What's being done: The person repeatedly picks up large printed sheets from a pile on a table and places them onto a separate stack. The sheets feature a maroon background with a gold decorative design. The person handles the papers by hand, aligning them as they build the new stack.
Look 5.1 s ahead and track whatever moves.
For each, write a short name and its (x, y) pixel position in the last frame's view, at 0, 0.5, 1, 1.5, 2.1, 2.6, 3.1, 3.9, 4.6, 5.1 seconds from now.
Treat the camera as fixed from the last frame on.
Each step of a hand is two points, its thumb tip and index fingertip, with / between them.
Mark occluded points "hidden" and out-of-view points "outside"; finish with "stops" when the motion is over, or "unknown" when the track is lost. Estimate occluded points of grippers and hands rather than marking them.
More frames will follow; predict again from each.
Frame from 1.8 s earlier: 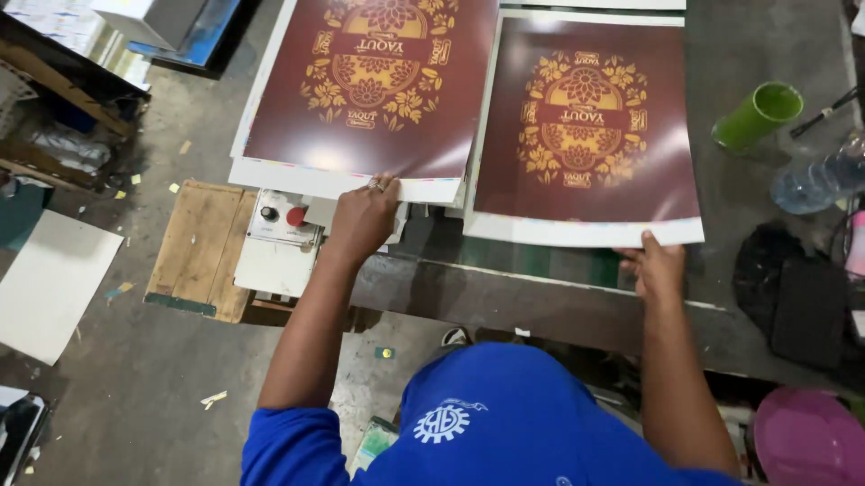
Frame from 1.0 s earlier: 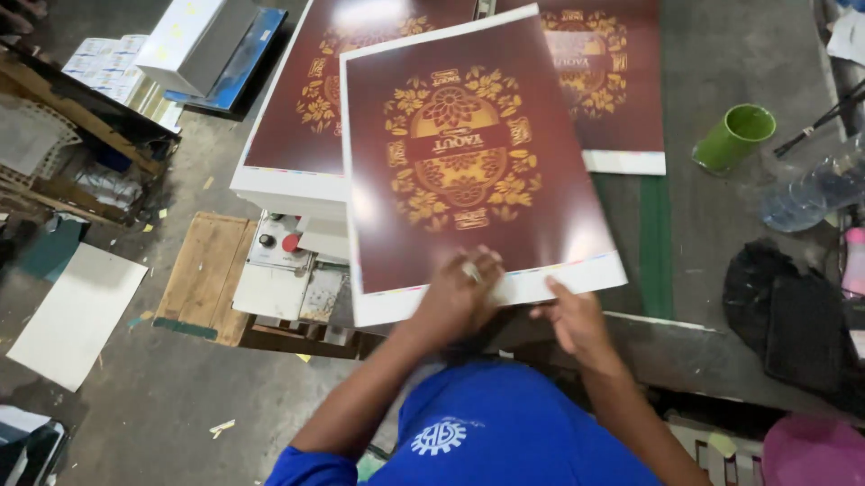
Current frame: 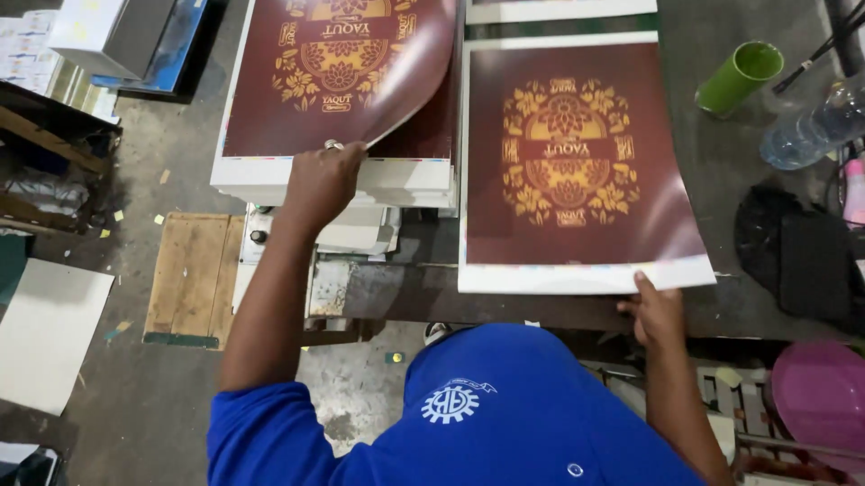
maroon and gold printed sheet: (568, 153) (539, 87) (539, 87) (539, 87) (539, 87) hidden hidden hidden hidden hidden
maroon and gold printed sheet: (345, 43) (346, 114) (470, 131) (564, 174) (553, 133) outside outside outside hidden hidden
maroon and gold printed sheet: hidden hidden (300, 74) (324, 51) (352, 69) (388, 116) (522, 148) (559, 165) (530, 8) (530, 8)
maroon and gold printed sheet: hidden hidden hidden hidden hidden (248, 90) (248, 90) (348, 73) (375, 100) (483, 124)
left hand: (364, 159)/(366, 158) (392, 248)/(396, 225) (436, 221)/(429, 201) (351, 172)/(352, 172) (382, 200)/(384, 189) (491, 263)/(488, 241) (384, 216)/(369, 163) (368, 199)/(372, 183) (451, 249)/(449, 231) (409, 187)/(409, 174)
right hand: (639, 275)/(643, 265) (599, 243)/(592, 235) (602, 260)/(600, 251) (664, 303)/(667, 294) (630, 258)/(631, 250) (534, 276)/(526, 248) (641, 288)/(643, 278) (652, 311)/(655, 301) (578, 267)/(575, 251) (609, 265)/(609, 252)

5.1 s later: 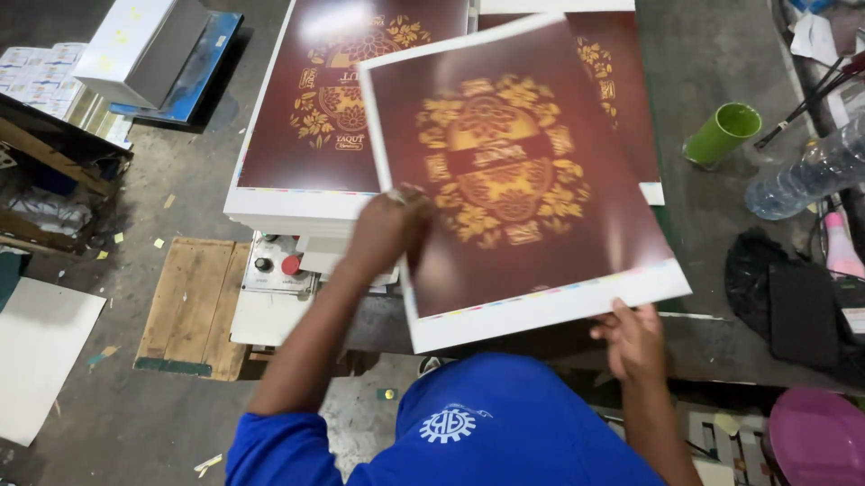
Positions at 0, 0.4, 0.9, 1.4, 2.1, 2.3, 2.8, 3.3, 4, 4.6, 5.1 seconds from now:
maroon and gold printed sheet: (500, 159) (562, 202) (574, 209) (559, 159) (615, 105) (615, 105) (615, 105) (615, 105) hidden hidden hidden
maroon and gold printed sheet: (338, 84) (338, 84) (371, 101) (365, 123) (487, 175) (545, 183) (582, 217) (564, 186) (584, 97) stops
maroon and gold printed sheet: hidden hidden hidden hidden (317, 106) (317, 106) (355, 90) (373, 112) (434, 160) (566, 199) (582, 214)
maroon and gold printed sheet: hidden hidden hidden hidden hidden hidden hidden hidden (288, 116) (288, 116) (375, 107)
left hand: (424, 215)/(424, 202) (385, 224)/(374, 196) (386, 210)/(385, 203) (390, 235)/(392, 224) (421, 230)/(424, 219) (403, 230)/(392, 184) (351, 168)/(357, 171) (395, 224)/(394, 218) (532, 311)/(523, 295) (402, 230)/(392, 192) (392, 215)/(393, 212)
right hand: (616, 300)/(617, 287) (661, 345)/(660, 333) (662, 358)/(665, 345) (637, 299)/(640, 289) (610, 305)/(611, 295) (655, 328)/(659, 316) (678, 362)/(681, 351) (641, 314)/(646, 306) (545, 297)/(531, 289) (669, 339)/(671, 329) (675, 354)/(677, 343)

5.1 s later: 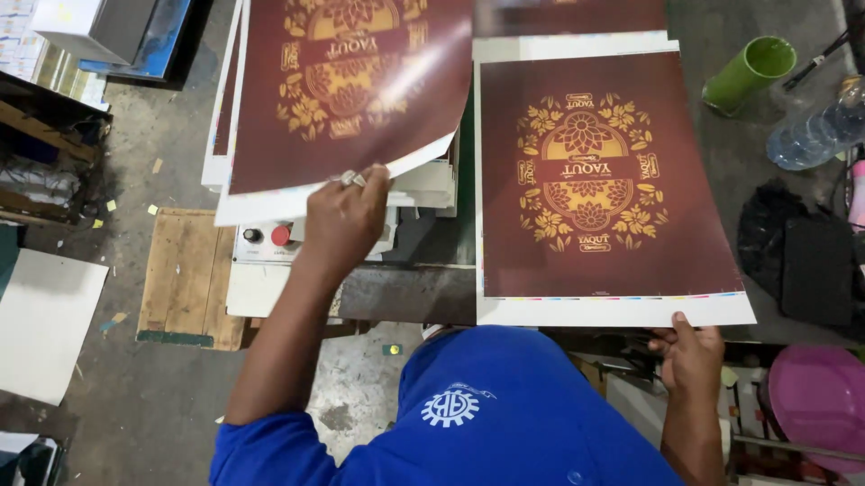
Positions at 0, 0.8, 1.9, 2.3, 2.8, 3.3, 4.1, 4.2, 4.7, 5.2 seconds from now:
maroon and gold printed sheet: (588, 173) (569, 8) (569, 8) (569, 8) hidden hidden hidden hidden hidden hidden
maroon and gold printed sheet: (351, 57) (370, 104) (586, 172) (571, 175) (545, 38) (545, 38) (545, 38) (545, 38) (545, 38) hidden
maroon and gold printed sheet: hidden (234, 97) (340, 38) (347, 68) (344, 90) (425, 130) (583, 173) (587, 177) (565, 141) (561, 78)
maroon and gold printed sheet: hidden hidden hidden hidden hidden (255, 80) (333, 41) (335, 41) (327, 71) (312, 37)
left hand: (381, 180)/(382, 176) (462, 248)/(458, 231) (373, 163)/(375, 150) (380, 191)/(379, 188) (402, 220)/(399, 201) (513, 276)/(509, 249) (393, 173)/(390, 163) (366, 148)/(370, 147) (384, 209)/(384, 196) (382, 210)/(381, 193)
right hand: (679, 315)/(682, 304) (586, 271)/(582, 254) (687, 316)/(692, 307) (666, 315)/(668, 305) (639, 266)/(646, 251) (571, 259)/(566, 250) (686, 316)/(689, 308) (689, 317)/(690, 309) (650, 269)/(652, 260) (643, 203)/(642, 197)

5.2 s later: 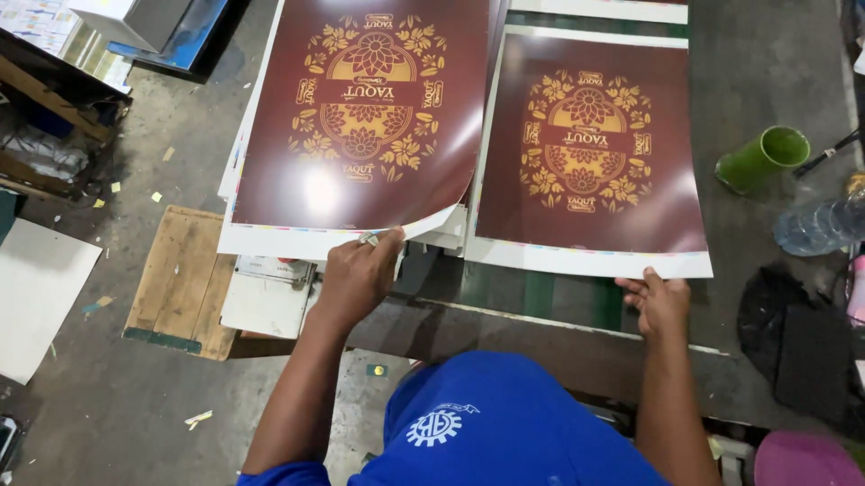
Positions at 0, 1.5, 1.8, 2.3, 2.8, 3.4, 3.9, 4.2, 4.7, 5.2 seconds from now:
maroon and gold printed sheet: (585, 142) (597, 37) (597, 37) hidden hidden hidden hidden hidden hidden hidden
maroon and gold printed sheet: (368, 97) (602, 201) (589, 188) (614, 132) (614, 132) (614, 132) (614, 132) hidden hidden hidden
maroon and gold printed sheet: hidden (369, 68) (369, 72) (399, 113) (488, 147) (601, 205) (588, 189) (585, 140) (600, 62) (600, 62)
maroon and gold printed sheet: hidden hidden hidden (262, 118) (262, 118) (262, 118) (388, 107) (384, 118) (430, 168) (539, 180)
left hand: (397, 247)/(398, 231) (399, 235)/(395, 193) (377, 201)/(380, 194) (447, 261)/(443, 249) (494, 272)/(486, 251) (403, 220)/(401, 192) (409, 227)/(407, 218) (418, 238)/(415, 228) (526, 317)/(519, 299) (428, 224)/(422, 207)
right hand: (648, 268)/(647, 261) (682, 346)/(685, 333) (654, 317)/(655, 307) (604, 293)/(602, 277) (603, 299)/(596, 289) (690, 355)/(691, 345) (660, 335)/(663, 325) (647, 269)/(644, 262) (541, 311)/(528, 292) (641, 320)/(643, 309)

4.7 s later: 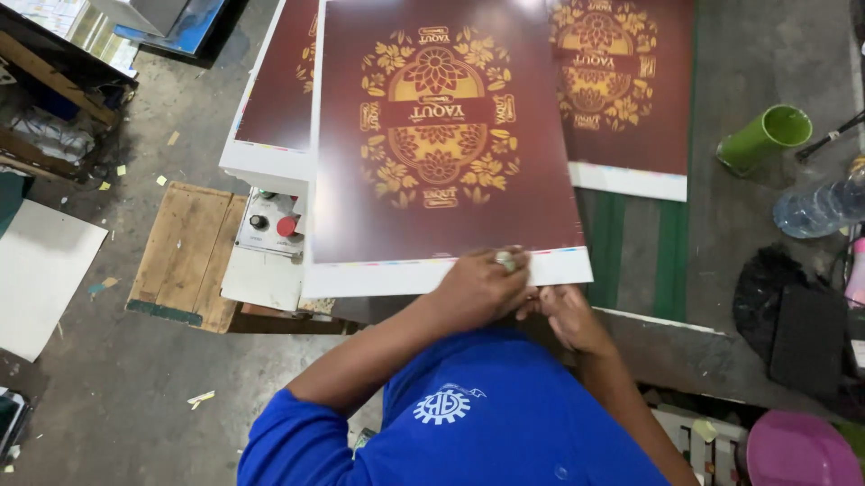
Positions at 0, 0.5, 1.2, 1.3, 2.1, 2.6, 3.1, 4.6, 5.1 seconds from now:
maroon and gold printed sheet: (437, 117) (545, 140) (602, 185) (600, 185) (599, 69) outside outside hidden hidden
maroon and gold printed sheet: (284, 74) (284, 74) (284, 74) (284, 74) (375, 43) (368, 40) (383, 42) (619, 5) outside
maroon and gold printed sheet: hidden hidden hidden hidden hidden hidden hidden (414, 12) (524, 41)
left hand: (529, 290)/(522, 272) (432, 198)/(426, 181) (410, 205)/(393, 159) (408, 205)/(392, 163) (395, 197)/(390, 193) (382, 176)/(381, 179) (388, 159)/(383, 162) (388, 190)/(395, 172) (535, 250)/(537, 214)
right hand: (543, 288)/(531, 270) (644, 300)/(646, 289) (686, 339)/(686, 331) (681, 335)/(683, 328) (661, 195)/(660, 191) (595, 215)/(596, 203) (544, 224)/(540, 202) (662, 135)/(648, 138) (558, 240)/(550, 230)

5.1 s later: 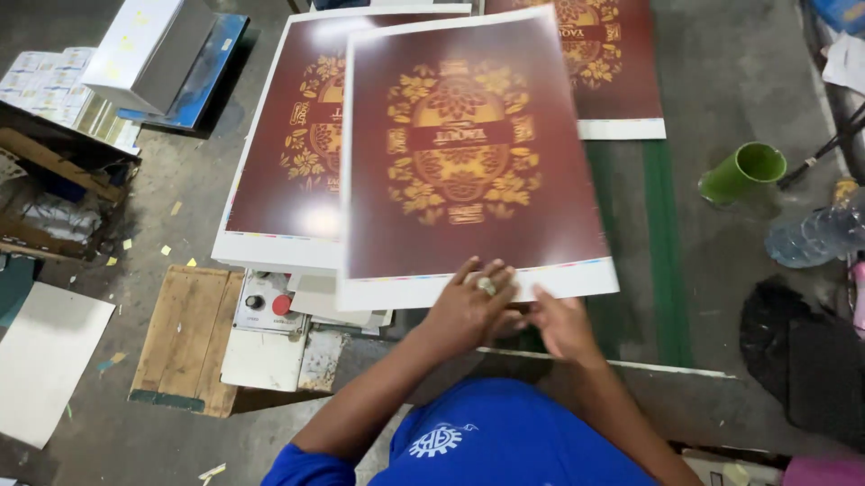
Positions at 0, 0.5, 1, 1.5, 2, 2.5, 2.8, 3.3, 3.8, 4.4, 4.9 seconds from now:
maroon and gold printed sheet: (459, 142) (597, 201) (600, 170) (567, 106) (588, 35) (588, 35) (588, 35) hidden hidden hidden hidden
maroon and gold printed sheet: (308, 128) (308, 128) (358, 131) (372, 97) (422, 90) (532, 164) (592, 196) (573, 139) (587, 79) (587, 79) hidden
maroon and gold printed sheet: hidden hidden hidden hidden (363, 117) (363, 117) (363, 117) (363, 122) (416, 151) (570, 184) (581, 203)
maroon and gold printed sheet: hidden hidden hidden hidden hidden hidden hidden hidden (283, 141) (283, 141) (366, 125)
left hand: (508, 312)/(507, 277) (416, 277)/(398, 232) (387, 258)/(391, 248) (393, 259)/(396, 246) (450, 275)/(454, 246) (431, 266)/(426, 237) (399, 281)/(396, 234) (375, 247)/(380, 237) (490, 304)/(489, 285) (410, 282)/(402, 229) (375, 249)/(381, 237)
right hand: (536, 293)/(529, 282) (678, 336)/(684, 325) (659, 301)/(662, 291) (622, 214)/(621, 207) (551, 250)/(544, 234) (648, 307)/(653, 294) (697, 338)/(700, 327) (657, 243)/(658, 238) (536, 316)/(526, 295) (679, 331)/(682, 325) (668, 338)/(673, 330)

